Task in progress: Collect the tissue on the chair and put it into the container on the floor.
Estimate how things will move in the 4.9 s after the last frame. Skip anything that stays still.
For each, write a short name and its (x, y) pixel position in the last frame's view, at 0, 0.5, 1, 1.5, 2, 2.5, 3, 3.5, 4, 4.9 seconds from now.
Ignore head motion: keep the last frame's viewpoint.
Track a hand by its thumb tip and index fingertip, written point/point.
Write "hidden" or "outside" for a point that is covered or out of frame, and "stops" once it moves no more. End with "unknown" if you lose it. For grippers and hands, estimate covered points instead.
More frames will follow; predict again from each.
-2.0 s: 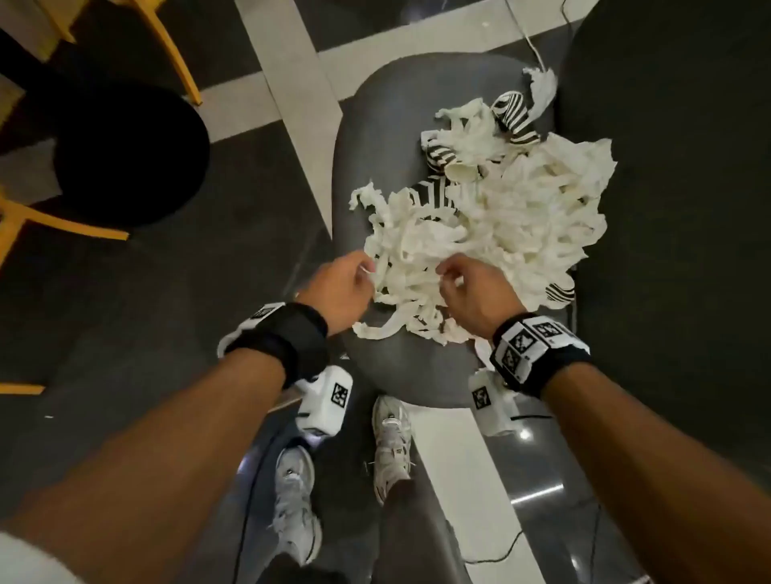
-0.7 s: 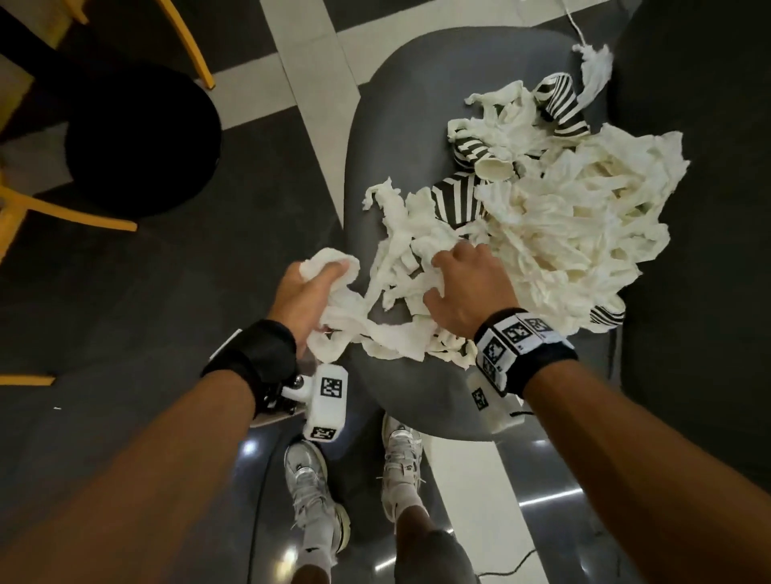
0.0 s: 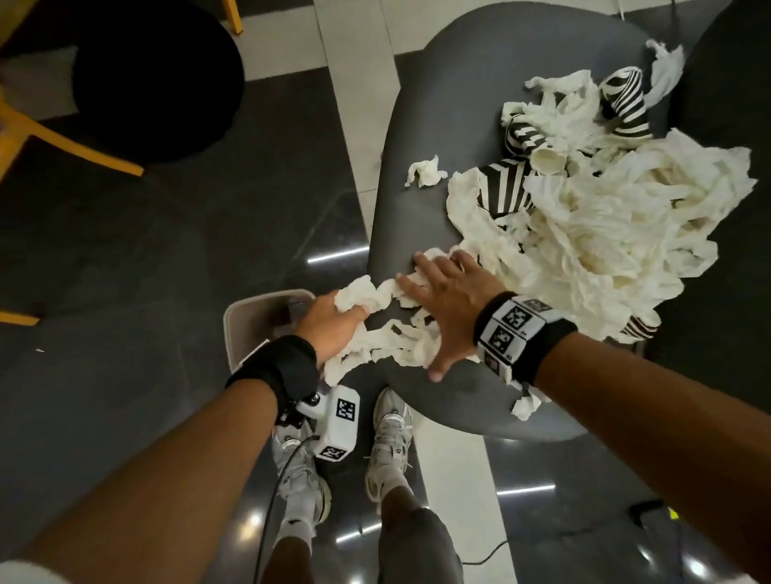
white tissue wad: (379, 319) (354, 321) (233, 310) (248, 334) (269, 350) stops
tangled white tissue strips: (518, 259) (518, 259) (518, 259) (518, 259) (518, 259) (518, 259) (575, 226) (534, 250) (510, 233) (357, 225)
left hand: (372, 305)/(370, 299) (341, 308)/(358, 310) (246, 283)/(274, 289) (250, 339)/(249, 331) (279, 261)/(284, 254) (526, 201)/(528, 159) (590, 150)/(604, 165) (492, 301)/(468, 218) (444, 199)/(429, 238) (319, 216)/(334, 209)
right hand: (432, 375)/(403, 271) (384, 294)/(362, 267) (242, 324)/(244, 291) (274, 353)/(291, 307) (303, 292)/(298, 287) (561, 199)/(551, 195) (722, 185)/(702, 177) (602, 238)/(627, 165) (577, 199)/(557, 214) (483, 265)/(489, 235)

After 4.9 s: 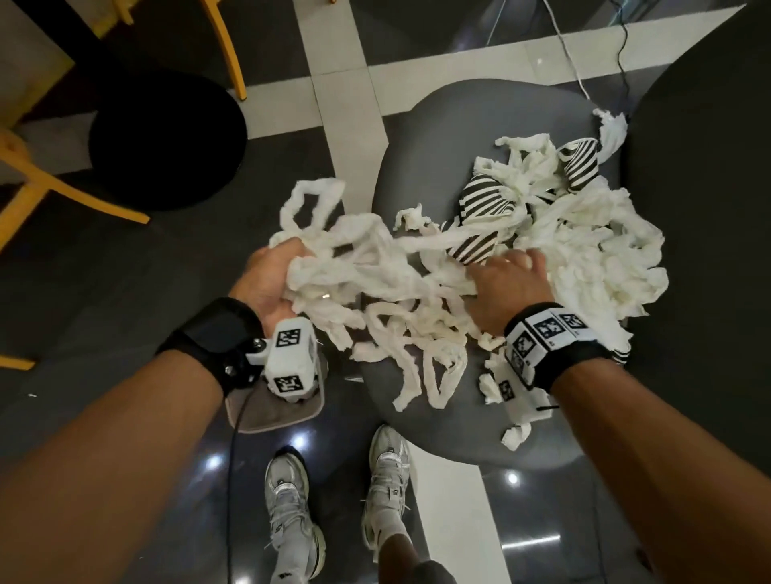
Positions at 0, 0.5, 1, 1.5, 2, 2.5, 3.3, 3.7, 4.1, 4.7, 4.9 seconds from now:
tangled white tissue strips: (349, 265) (313, 286) (287, 309) (267, 334) (290, 348) (272, 361) (289, 393) (289, 393) (289, 393) (289, 393) hidden
striped paper cup with tissue: (483, 199) (483, 199) (483, 199) (483, 199) (483, 199) (483, 199) (483, 199) (444, 202) (436, 244) (423, 279) (406, 271)
striped paper cup: (472, 244) (472, 244) (472, 244) (472, 244) (472, 244) (472, 244) (472, 244) (472, 244) (453, 274) (430, 311) (423, 322)
small tissue scrap: (411, 218) (411, 218) (411, 218) (411, 218) (411, 218) (411, 218) hidden hidden hidden (350, 284) hidden
left hand: (316, 257)/(328, 252) (287, 279)/(296, 269) (253, 302)/(265, 289) (232, 317)/(242, 303) (295, 334)/(297, 314) (252, 375)/(235, 351) (312, 262)/(312, 247) (460, 264)/(464, 190) (421, 245)/(438, 224) (414, 311)/(415, 257) (385, 282)/(400, 258)
right hand: (464, 298)/(468, 272) (388, 403)/(361, 331) (435, 321)/(435, 288) (417, 264)/(420, 253) (260, 308)/(255, 297) (254, 363)/(250, 340) (362, 238)/(355, 239) (494, 223)/(494, 207) (455, 274)/(464, 215) (437, 289)/(438, 284) (414, 288)/(418, 281)

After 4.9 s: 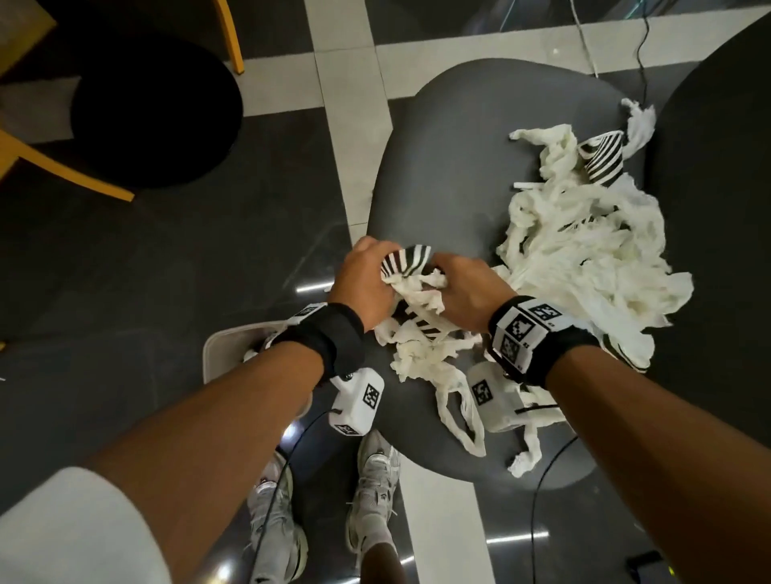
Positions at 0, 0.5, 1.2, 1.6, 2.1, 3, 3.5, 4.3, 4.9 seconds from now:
striped paper cup with tissue: (407, 267) (284, 253) (267, 286) (233, 312) (244, 364) (239, 353) stops
striped paper cup: (422, 321) hidden hidden (397, 239) (397, 239) (397, 239) (397, 239) (400, 231) (347, 255)
left hand: (383, 279)/(402, 253) (290, 295)/(289, 250) (251, 313)/(260, 308) (226, 333)/(227, 328) (234, 379)/(237, 368) (192, 309)/(193, 302) (218, 263)/(224, 258) (259, 267)/(264, 264) (261, 273)/(265, 272)
right hand: (416, 287)/(420, 280) (283, 268)/(293, 260) (412, 284)/(422, 253) (246, 324)/(250, 313) (250, 365)/(249, 355) (266, 296)/(257, 299) (314, 245)/(324, 252) (377, 251)/(402, 243) (333, 286)/(344, 266)

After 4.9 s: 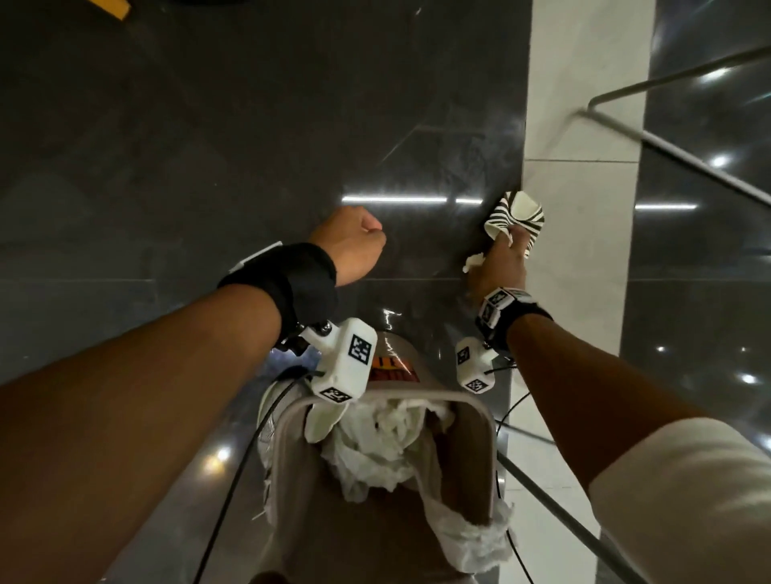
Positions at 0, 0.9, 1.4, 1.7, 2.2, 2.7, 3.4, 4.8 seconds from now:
striped paper cup: (514, 218) (374, 447) (380, 450) (380, 450) (380, 450) (380, 450) hidden hidden
tissue strip with clear plastic wrap: outside outside outside outside outside outside (396, 536) hidden
left hand: (380, 237)/(387, 236) (333, 517)/(352, 426) outside/(310, 546) outside outside unknown
right hand: (477, 269)/(500, 236) (380, 531)/(391, 498) outside/(426, 573) unknown

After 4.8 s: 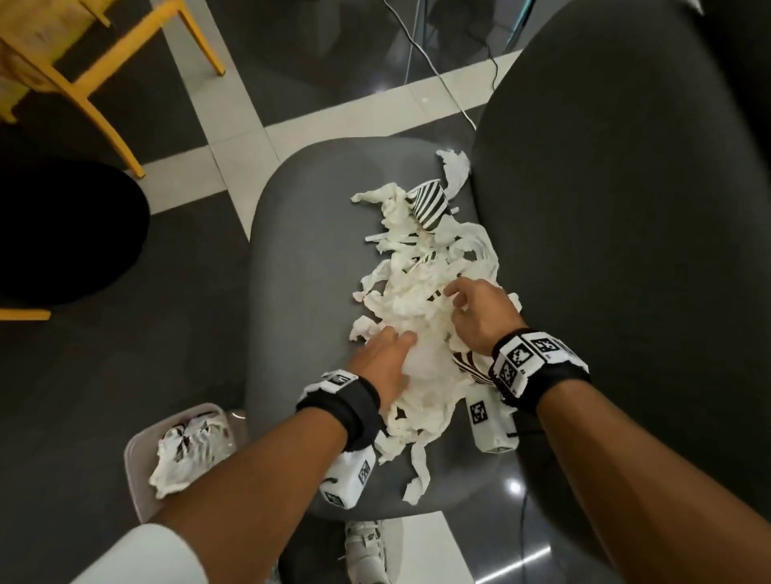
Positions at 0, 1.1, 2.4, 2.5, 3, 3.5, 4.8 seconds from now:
tissue bunch with striped cup: (428, 204) (394, 190) (133, 409) (109, 421) (103, 460) (186, 451) (179, 434)
left hand: (404, 381)/(415, 339) (312, 354)/(309, 356) (115, 390)/(168, 379) (108, 402)/(143, 393) (104, 453)/(76, 435) (161, 451)/(153, 440) (310, 374)/(310, 381)
right hand: (459, 310)/(447, 292) (387, 195)/(398, 191) (131, 398)/(140, 379) (101, 434)/(117, 397) (113, 475)/(109, 461) (204, 467)/(213, 442) (401, 316)/(394, 314)

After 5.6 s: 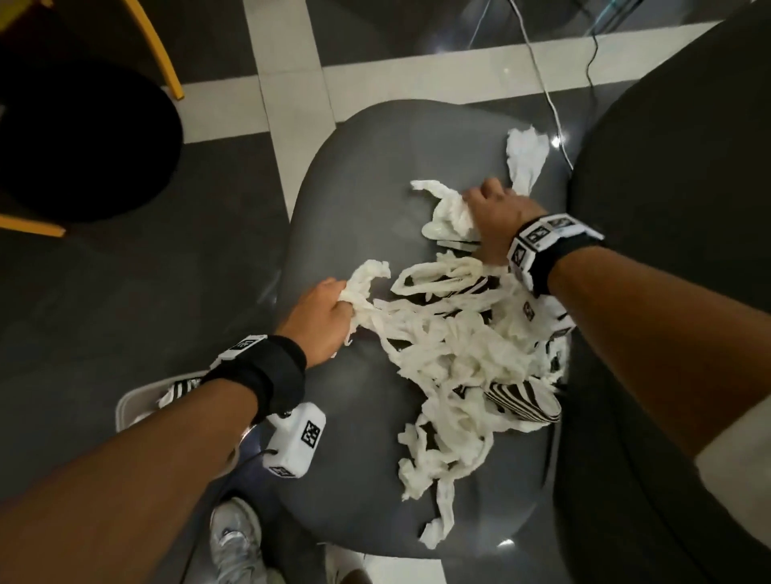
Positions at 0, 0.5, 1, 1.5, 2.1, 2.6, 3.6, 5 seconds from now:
crumpled white tissue strips: (452, 214) (477, 202) (290, 370) (140, 384) (132, 408) (187, 403) (162, 413) (134, 435)
small beige waste bin: (169, 415) (169, 415) (169, 415) (169, 415) (169, 415) (169, 415) (159, 422) (125, 438)
left hand: (343, 305)/(345, 317) (363, 325)/(352, 304) (247, 422)/(240, 448) (84, 438)/(92, 411) (137, 442)/(143, 430) (169, 438)/(184, 430) (136, 371)/(138, 369) (96, 455)/(115, 430)
right hand: (477, 260)/(473, 199) (502, 242)/(504, 217) (295, 416)/(318, 371) (199, 403)/(223, 399) (121, 439)/(135, 426) (205, 451)/(216, 432) (250, 344)/(269, 329) (137, 437)/(151, 404)

